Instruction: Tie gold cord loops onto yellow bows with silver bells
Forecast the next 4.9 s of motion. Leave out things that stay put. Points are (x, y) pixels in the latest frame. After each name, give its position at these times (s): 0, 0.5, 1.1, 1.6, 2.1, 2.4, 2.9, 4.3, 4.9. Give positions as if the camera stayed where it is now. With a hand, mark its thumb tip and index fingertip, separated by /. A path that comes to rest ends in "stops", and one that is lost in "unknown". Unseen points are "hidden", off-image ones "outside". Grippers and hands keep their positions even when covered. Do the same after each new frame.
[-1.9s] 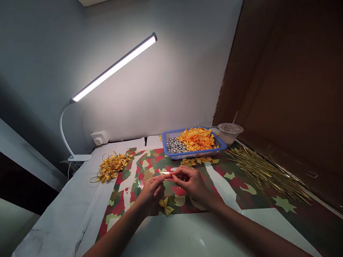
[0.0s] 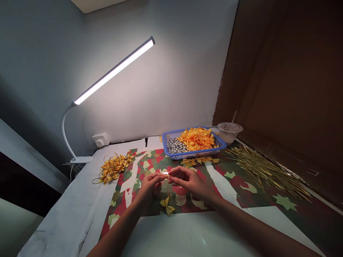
left hand: (166, 176)/(167, 181) (165, 176)/(168, 180) (172, 183)/(169, 180) (168, 179)/(169, 181) (167, 179)/(168, 182) (166, 179)/(167, 182) (165, 178)/(165, 180) (169, 179)/(168, 182) (170, 180)/(168, 182)
right hand: (169, 178)/(168, 177) (169, 179)/(170, 180) (171, 176)/(172, 179) (170, 178)/(169, 180) (171, 180)/(169, 182) (172, 181)/(170, 180) (171, 180)/(172, 184) stops

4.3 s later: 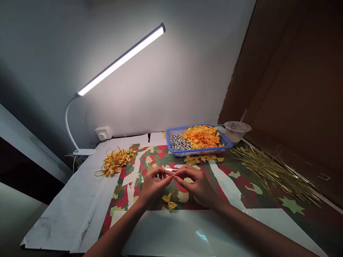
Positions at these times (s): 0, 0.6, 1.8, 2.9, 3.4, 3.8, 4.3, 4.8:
thin gold cord: (172, 176) (172, 176) (173, 177) (173, 181) (173, 183) (173, 182) stops
left hand: (173, 175)/(171, 177) (173, 175)/(171, 178) (172, 177)/(171, 178) (172, 182)/(167, 175) (175, 184)/(166, 176) (174, 184)/(165, 175) (172, 182)/(164, 175) (170, 181)/(164, 174)
right hand: (175, 176)/(174, 180) (175, 177)/(174, 179) (176, 177)/(178, 181) (178, 182)/(177, 185) stops

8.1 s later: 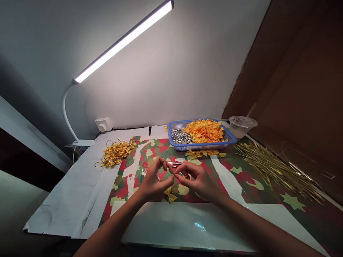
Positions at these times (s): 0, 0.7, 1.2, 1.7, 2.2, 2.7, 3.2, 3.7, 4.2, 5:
left hand: (174, 176)/(165, 172) (178, 175)/(167, 170) (177, 175)/(171, 169) (177, 176)/(178, 178) (179, 179)/(179, 179) stops

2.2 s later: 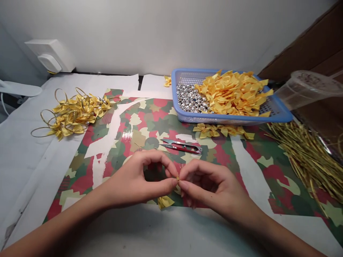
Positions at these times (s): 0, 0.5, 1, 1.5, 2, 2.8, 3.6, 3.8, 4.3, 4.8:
left hand: (177, 182)/(175, 182) (177, 178)/(174, 182) (174, 173)/(172, 179) (172, 175)/(172, 182) (173, 175)/(172, 179) (175, 179)/(172, 182) (178, 179)/(175, 181) stops
right hand: (177, 181)/(182, 186) (178, 181)/(181, 187) (183, 179)/(182, 176) (181, 177)/(181, 181) (180, 175)/(181, 180) (179, 175)/(180, 181) (181, 176)/(183, 181) stops

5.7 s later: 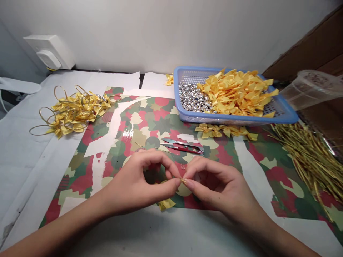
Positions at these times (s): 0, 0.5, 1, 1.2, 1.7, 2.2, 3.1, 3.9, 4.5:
thin gold cord: (183, 181) (183, 181) (183, 180) (184, 180) (182, 167) (173, 174) (169, 174) (169, 172) (182, 171)
left hand: (179, 181)/(177, 186) (178, 181)/(176, 185) (182, 186)/(181, 182) (185, 183)/(183, 187) (185, 169)/(181, 179) (181, 161)/(179, 175) (179, 156)/(176, 170) (178, 158)/(176, 167) (180, 174)/(184, 179)
right hand: (183, 177)/(185, 184) (182, 178)/(186, 184) (184, 177)/(186, 184) (185, 176)/(187, 182) (186, 176)/(182, 165) (172, 182)/(170, 181) (168, 188)/(169, 193) (169, 186)/(170, 184) (191, 176)/(185, 175)

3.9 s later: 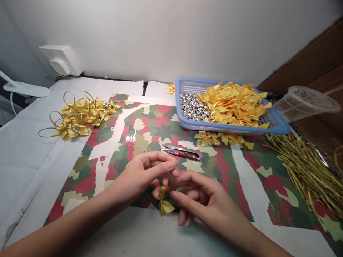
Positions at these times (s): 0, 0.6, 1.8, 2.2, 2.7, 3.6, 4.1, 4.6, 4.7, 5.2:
thin gold cord: (170, 176) (183, 176) (184, 179) (184, 180) (177, 181) (173, 180) stops
left hand: (180, 163)/(178, 172) (181, 179)/(185, 184) (183, 182)/(184, 187) (179, 181)/(183, 186) (179, 184)/(180, 187) (175, 183)/(180, 185) (177, 182)/(180, 186) (178, 179)/(180, 184) stops
right hand: (171, 189)/(171, 188) (192, 181)/(186, 179) (191, 183)/(186, 184) (193, 183)/(187, 185) (191, 183)/(186, 184) (192, 184)/(186, 185) (194, 185)/(189, 183) (199, 183)/(191, 181) (199, 184)/(190, 181) (197, 182)/(189, 181)

